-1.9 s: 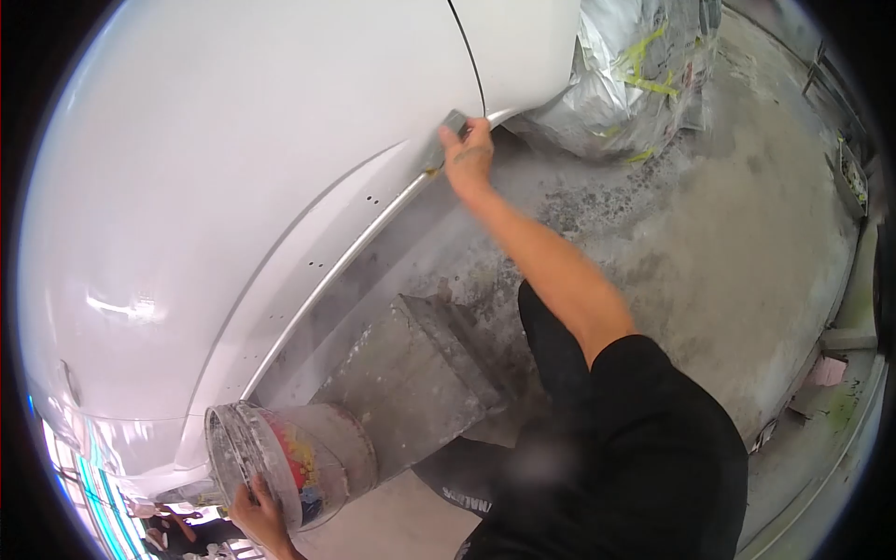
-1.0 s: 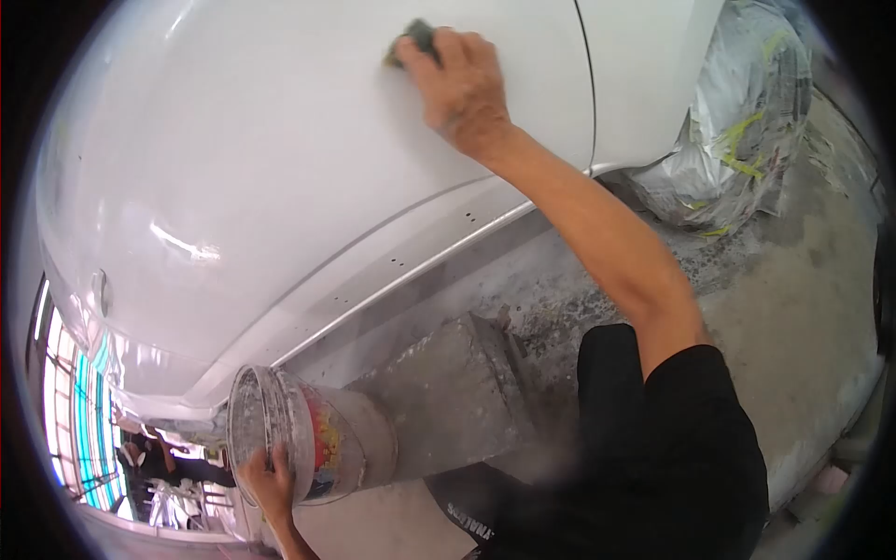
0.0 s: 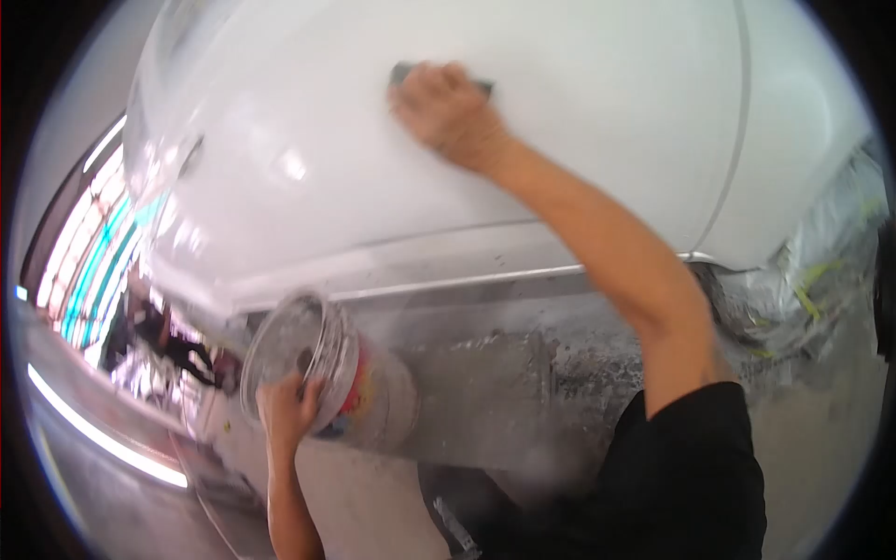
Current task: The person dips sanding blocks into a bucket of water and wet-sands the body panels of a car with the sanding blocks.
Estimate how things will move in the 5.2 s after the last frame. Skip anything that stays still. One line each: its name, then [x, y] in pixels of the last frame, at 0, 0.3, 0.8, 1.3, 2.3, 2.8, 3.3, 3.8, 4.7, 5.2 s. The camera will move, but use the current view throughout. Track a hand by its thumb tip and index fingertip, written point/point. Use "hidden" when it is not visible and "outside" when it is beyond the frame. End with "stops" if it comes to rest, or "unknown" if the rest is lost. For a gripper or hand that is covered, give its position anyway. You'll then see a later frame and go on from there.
gray-green sandpaper-wrapped sanding block: [440, 81] [618, 134] [358, 249] [437, 395] [220, 315] [335, 402] [267, 362] [267, 233] [261, 134] [266, 173]
flat dark brown rectangular block: [304, 367] [281, 370] [289, 377] hidden hidden hidden [276, 370] stops
left hand: [319, 381]/[299, 398] [317, 373]/[302, 391] [316, 376]/[302, 388] [309, 364]/[300, 359] [204, 303]/[227, 300] [339, 386]/[337, 383] [252, 357]/[268, 355] [261, 224]/[274, 240] [271, 125]/[255, 138] [270, 163]/[274, 175]
right hand: [416, 107]/[400, 90] [606, 128]/[591, 109] [362, 267]/[353, 232] [430, 383]/[423, 368] [277, 307]/[282, 327] [299, 286]/[310, 271] [255, 15]/[232, 40] [259, 15]/[236, 40] [258, 15]/[239, 34] [260, 14]/[245, 32]

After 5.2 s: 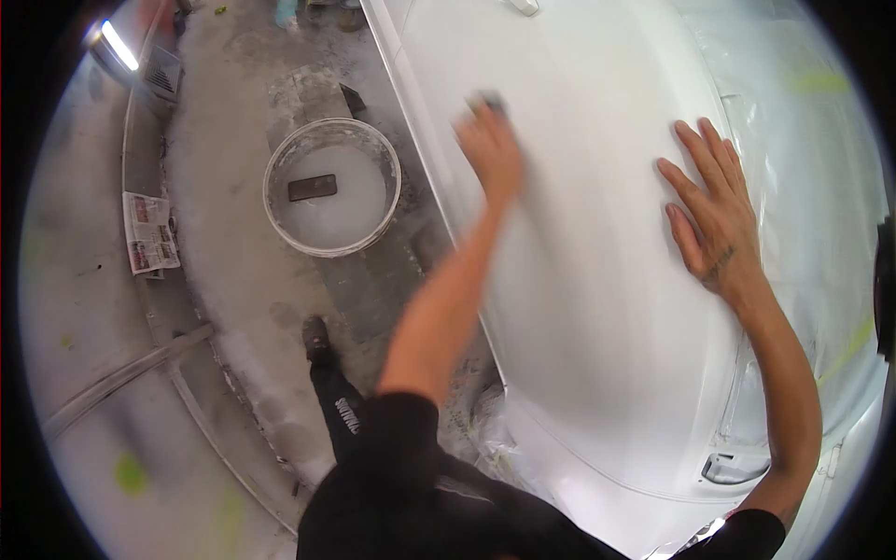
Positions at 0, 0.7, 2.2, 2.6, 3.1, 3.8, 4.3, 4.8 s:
gray-green sandpaper-wrapped sanding block: [490, 108] [477, 63] [522, 146] [477, 40] [529, 67] [557, 209] [517, 155] [524, 161]
left hand: [500, 118]/[490, 113] [490, 76]/[476, 56] [528, 161]/[516, 131] [493, 61]/[477, 46] [535, 85]/[523, 57] [561, 226]/[556, 193] [526, 168]/[509, 140] [528, 175]/[519, 142]

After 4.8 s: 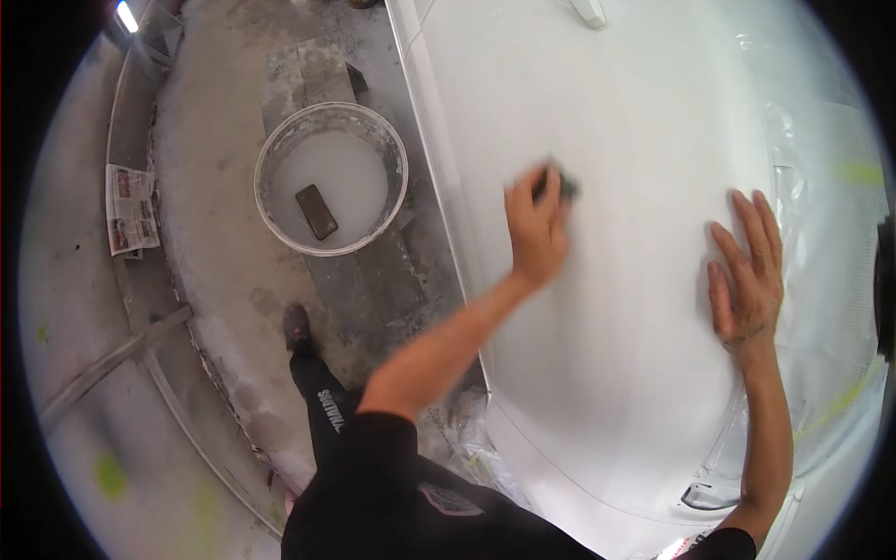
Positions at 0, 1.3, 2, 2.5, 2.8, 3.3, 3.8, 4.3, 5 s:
gray-green sandpaper-wrapped sanding block: [557, 186] [509, 158] [478, 109] [474, 125] [487, 161] [480, 158] [472, 173] [463, 166] [448, 101]
left hand: [558, 201]/[556, 165] [514, 173]/[502, 146] [480, 114]/[479, 112] [475, 133]/[469, 121] [490, 174]/[479, 149] [483, 170]/[471, 146] [475, 182]/[466, 168] [468, 174]/[458, 156] [452, 108]/[445, 97]

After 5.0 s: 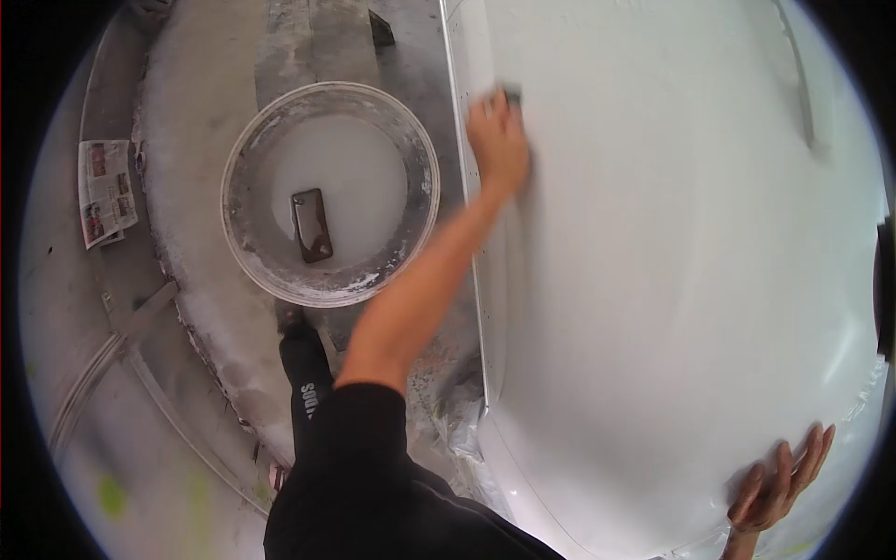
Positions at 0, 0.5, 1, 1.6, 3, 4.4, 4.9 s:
gray-green sandpaper-wrapped sanding block: [510, 99] [541, 121] [567, 79] [581, 47] [733, 161] [585, 410] [580, 361]
left hand: [513, 112]/[505, 93] [545, 140]/[536, 107] [573, 93]/[558, 78] [587, 75]/[576, 43] [722, 187]/[728, 147] [589, 411]/[588, 387] [582, 370]/[578, 339]
right hand: [771, 465]/[791, 437] [774, 464]/[791, 437] [772, 465]/[789, 438] [769, 464]/[785, 440] [770, 470]/[783, 452] [768, 470]/[779, 456] [772, 461]/[782, 442]

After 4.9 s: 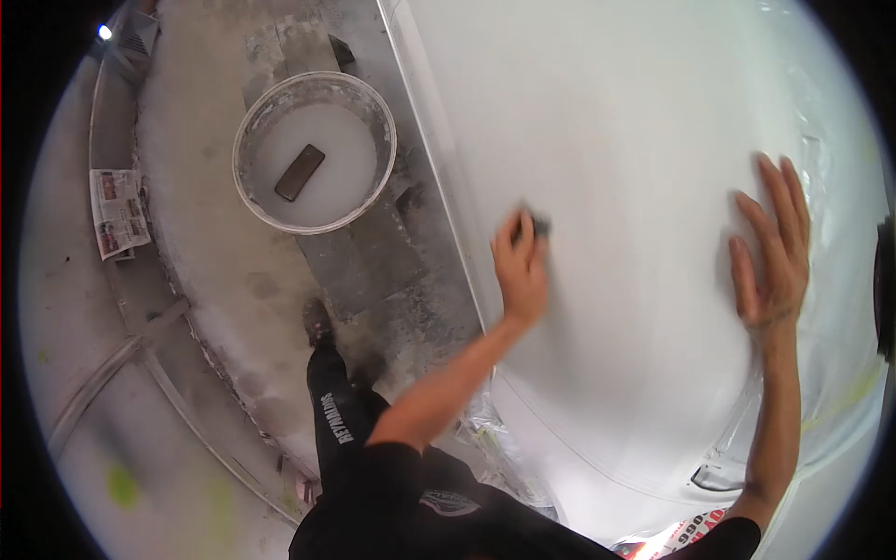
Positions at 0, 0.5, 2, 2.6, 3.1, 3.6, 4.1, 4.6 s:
gray-green sandpaper-wrapped sanding block: [533, 227] [528, 284] [497, 251] [461, 158] [462, 78] [523, 150] [532, 101] [599, 140]
left hand: [538, 235]/[524, 206] [531, 283]/[524, 256] [502, 260]/[492, 238] [465, 167]/[457, 151] [472, 96]/[466, 85] [524, 167]/[517, 137] [533, 121]/[529, 89] [597, 160]/[600, 123]
right hand: [751, 231]/[740, 196] [748, 229]/[737, 192] [751, 222]/[742, 180] [766, 240]/[765, 205] [743, 230]/[732, 193] [745, 227]/[735, 194] [746, 224]/[738, 192] [746, 233]/[743, 203]

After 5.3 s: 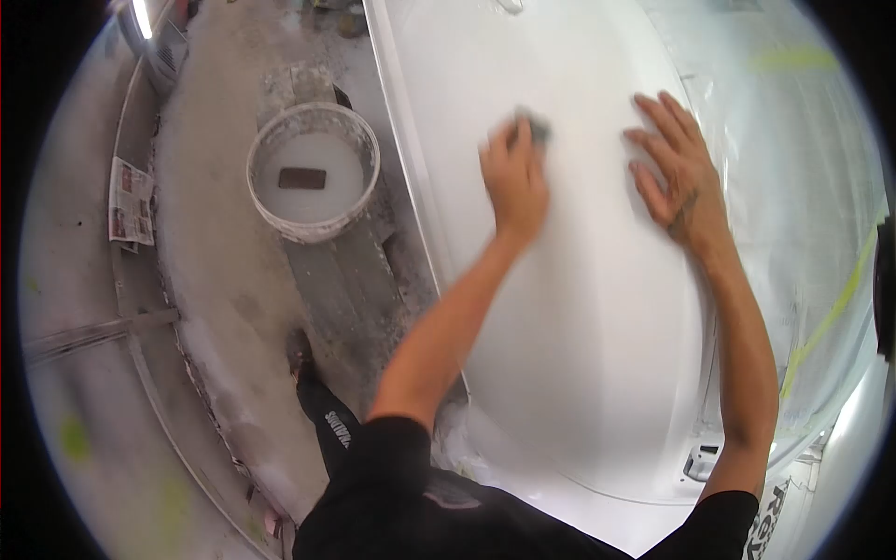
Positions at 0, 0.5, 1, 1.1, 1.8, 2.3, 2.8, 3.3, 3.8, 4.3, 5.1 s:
gray-green sandpaper-wrapped sanding block: [531, 132] [495, 48] [477, 60] [493, 165] [437, 39] [423, 61] [409, 72] [402, 70] [405, 73] [425, 101] [442, 282]
left hand: [536, 148]/[526, 118] [498, 63]/[489, 41] [479, 76]/[468, 52] [494, 163]/[487, 133] [439, 48]/[432, 34] [425, 68]/[418, 57] [413, 77]/[406, 70] [407, 80]/[403, 75] [408, 75]/[403, 72] [428, 103]/[421, 94] [321, 178]/[326, 166]
right hand: [645, 164]/[636, 137] [643, 159]/[631, 131] [644, 160]/[630, 132] [643, 162]/[630, 133] [643, 160]/[630, 131] [644, 161]/[634, 133] [645, 166]/[638, 138] [651, 172]/[645, 145] [647, 168]/[640, 140] [646, 156]/[631, 131] [448, 300]/[465, 253]

